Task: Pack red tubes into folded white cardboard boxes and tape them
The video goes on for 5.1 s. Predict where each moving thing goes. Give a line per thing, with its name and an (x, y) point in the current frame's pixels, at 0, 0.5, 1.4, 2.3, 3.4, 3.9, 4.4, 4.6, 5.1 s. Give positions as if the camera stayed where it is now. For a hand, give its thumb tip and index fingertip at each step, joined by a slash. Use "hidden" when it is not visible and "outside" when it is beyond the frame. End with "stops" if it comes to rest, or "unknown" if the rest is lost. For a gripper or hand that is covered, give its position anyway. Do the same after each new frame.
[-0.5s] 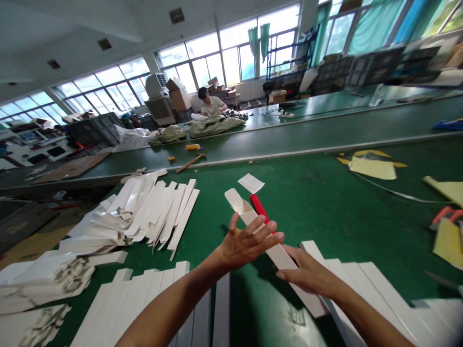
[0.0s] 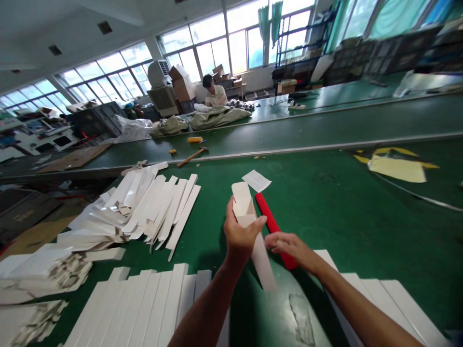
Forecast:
long white cardboard box: (255, 243) (267, 231) (338, 319) (339, 320) (329, 306) (326, 308) (334, 314) (333, 311) (378, 331)
red tube: (275, 230) (307, 233) hidden (347, 318) hidden hidden hidden hidden hidden
left hand: (263, 217)/(236, 197) (286, 228)/(263, 203) (339, 286)/(306, 247) (337, 298)/(295, 241) (307, 269)/(305, 236) (311, 267)/(315, 240) (319, 283)/(323, 253) (309, 277)/(319, 253) (304, 273)/(327, 256)

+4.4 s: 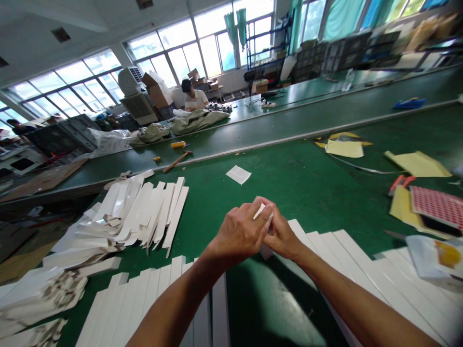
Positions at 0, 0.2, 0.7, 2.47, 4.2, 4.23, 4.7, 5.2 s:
long white cardboard box: (265, 229) (264, 229) (275, 232) (265, 234) (259, 278) (259, 279) (220, 314) (174, 327)
left hand: (268, 225)/(272, 208) (264, 225)/(271, 209) (263, 224)/(277, 210) (265, 223)/(267, 204) (253, 269)/(226, 236) (246, 276)/(221, 246) outside outside
right hand: (253, 231)/(257, 200) (253, 233)/(253, 200) (270, 240)/(268, 204) (379, 248)/(391, 258) unknown

